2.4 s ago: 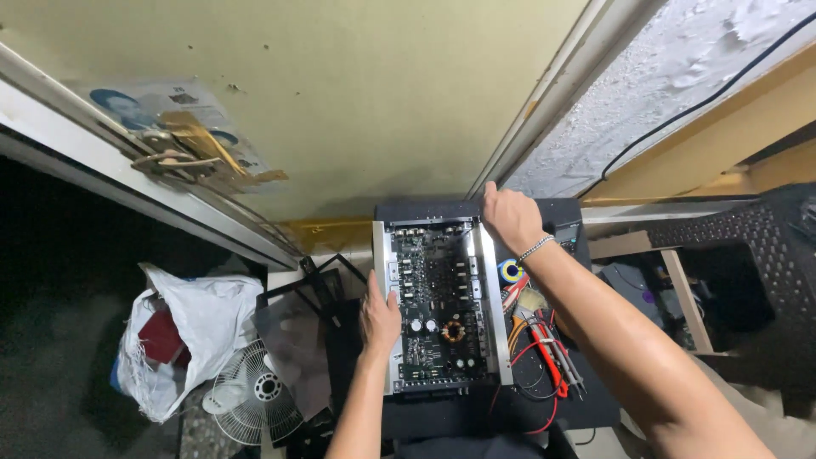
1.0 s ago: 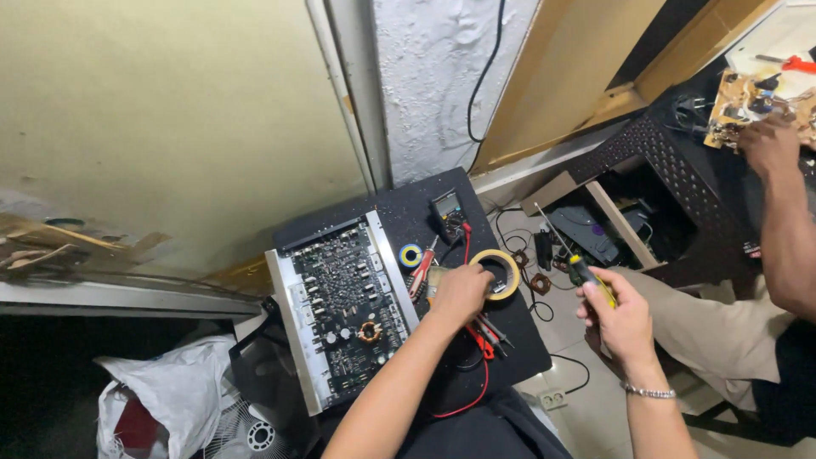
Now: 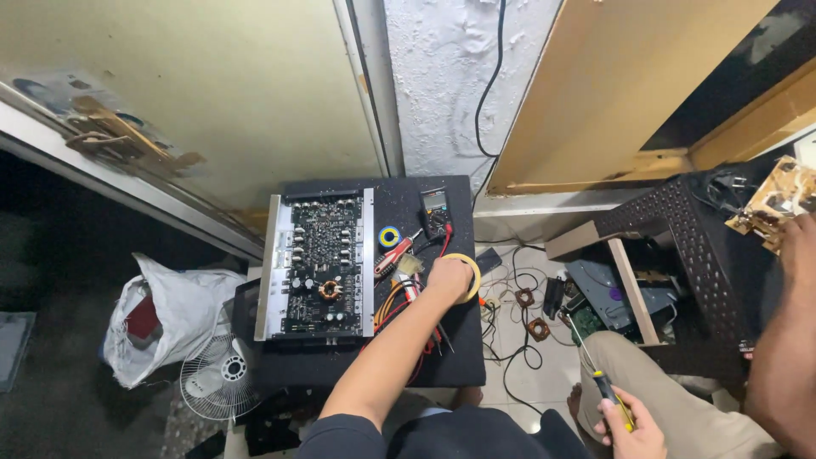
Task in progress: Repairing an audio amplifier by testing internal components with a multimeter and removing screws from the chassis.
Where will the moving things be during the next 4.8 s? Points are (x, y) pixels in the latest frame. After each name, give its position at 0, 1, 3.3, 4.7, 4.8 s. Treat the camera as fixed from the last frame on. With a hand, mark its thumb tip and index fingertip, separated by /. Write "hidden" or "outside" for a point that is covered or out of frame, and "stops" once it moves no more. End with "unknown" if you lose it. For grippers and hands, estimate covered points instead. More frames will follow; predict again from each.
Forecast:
yellow and black screwdriver: (603, 382) (462, 310) hidden (355, 256) (357, 246)
small metal clamp with screw: hidden (421, 309) (324, 263) (341, 230) (346, 222)
left hand: (458, 284)/(462, 283) (420, 299)/(419, 304) (323, 262)/(327, 266) (339, 229)/(347, 230) (343, 223)/(351, 222)
right hand: (606, 399)/(609, 392) (443, 319)/(443, 312) unknown

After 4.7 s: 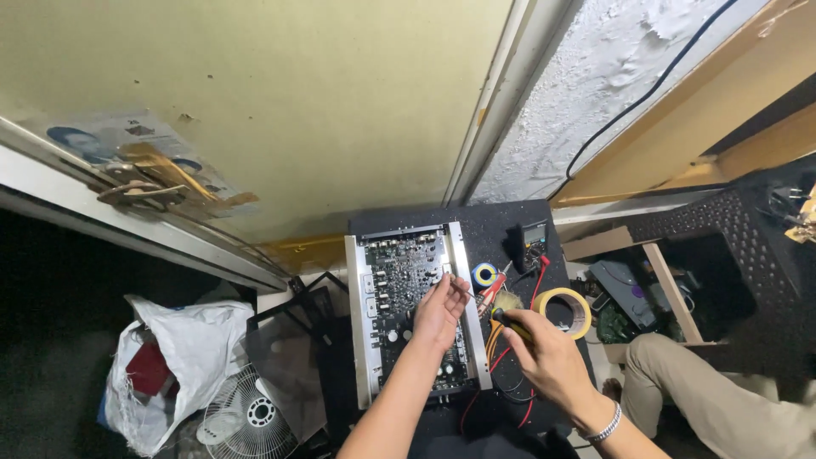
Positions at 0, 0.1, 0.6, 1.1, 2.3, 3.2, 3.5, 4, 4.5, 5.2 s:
yellow and black screwdriver: (498, 315) (496, 304) (473, 259) (459, 240) (452, 236) (454, 216) (455, 213) (448, 204) (448, 198) (454, 196)
small metal clamp with screw: (450, 278) (451, 268) (456, 242) (463, 243) (466, 242) (449, 244) stops
left hand: (447, 277)/(454, 276) (447, 269)/(454, 266) (447, 240)/(451, 239) (453, 235)/(450, 237) (456, 236)/(455, 238) (444, 250)/(444, 241) (428, 239)/(430, 233) (368, 254)/(364, 241) (368, 312)/(358, 303) (366, 311)/(355, 302)
right hand: (505, 334)/(507, 314) (500, 321)/(500, 304) (477, 265)/(478, 260) (469, 251)/(471, 250) (458, 247)/(458, 242) (462, 217)/(458, 215) (468, 211)/(461, 215) (455, 202)/(459, 195) (458, 199)/(455, 187) (456, 188)/(467, 195)

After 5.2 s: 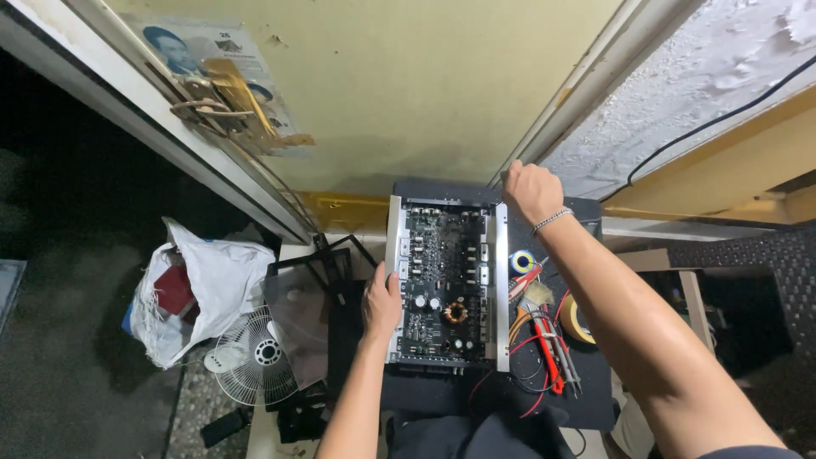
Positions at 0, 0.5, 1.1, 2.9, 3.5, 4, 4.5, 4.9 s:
yellow and black screwdriver: (505, 179) (504, 181) (497, 181) hidden hidden (693, 403) (509, 321) (458, 308)
small metal clamp with screw: hidden hidden hidden hidden hidden (619, 350) (484, 339) (418, 324)
left hand: (393, 274)/(384, 264) (394, 274)/(384, 263) (394, 275)/(385, 263) (569, 321)/(570, 325) (565, 322)/(565, 324) (615, 352)/(614, 348) (480, 347)/(480, 332) (422, 328)/(420, 324)

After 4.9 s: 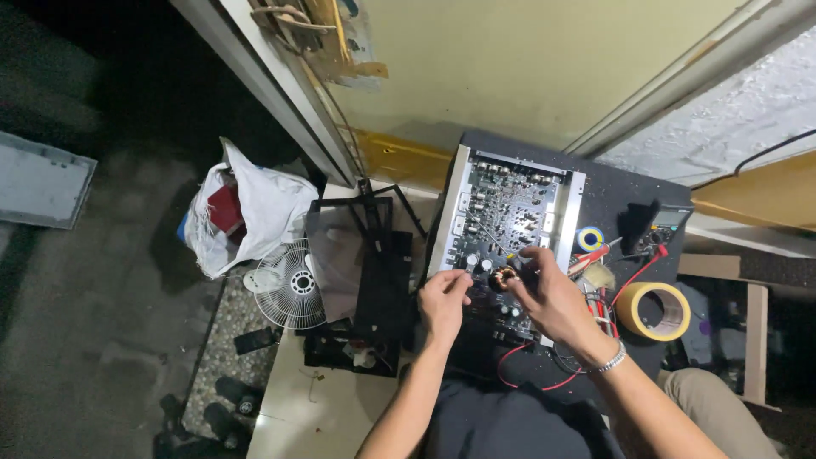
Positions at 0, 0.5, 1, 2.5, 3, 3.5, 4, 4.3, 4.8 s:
yellow and black screwdriver: (515, 263) (518, 286) (514, 282) (470, 256) (464, 245) (448, 246) (450, 242) (456, 236) (452, 246)
small metal clamp with screw: (464, 274) (451, 270) (449, 268) (448, 261) (447, 261) (444, 264) (445, 265) (442, 272) (442, 272)
left hand: (467, 279)/(466, 275) (455, 268)/(454, 268) (454, 267)/(453, 267) (453, 269)/(445, 261) (452, 269)/(445, 260) (464, 279)/(448, 264) (471, 286)/(451, 265) stops
right hand: (508, 284)/(523, 254) (531, 303)/(519, 286) (528, 298)/(514, 283) (493, 268)/(485, 273) (487, 257)/(488, 271) (462, 245)/(471, 254) (454, 241)/(463, 252) (471, 246)/(461, 237) (467, 256)/(458, 246)

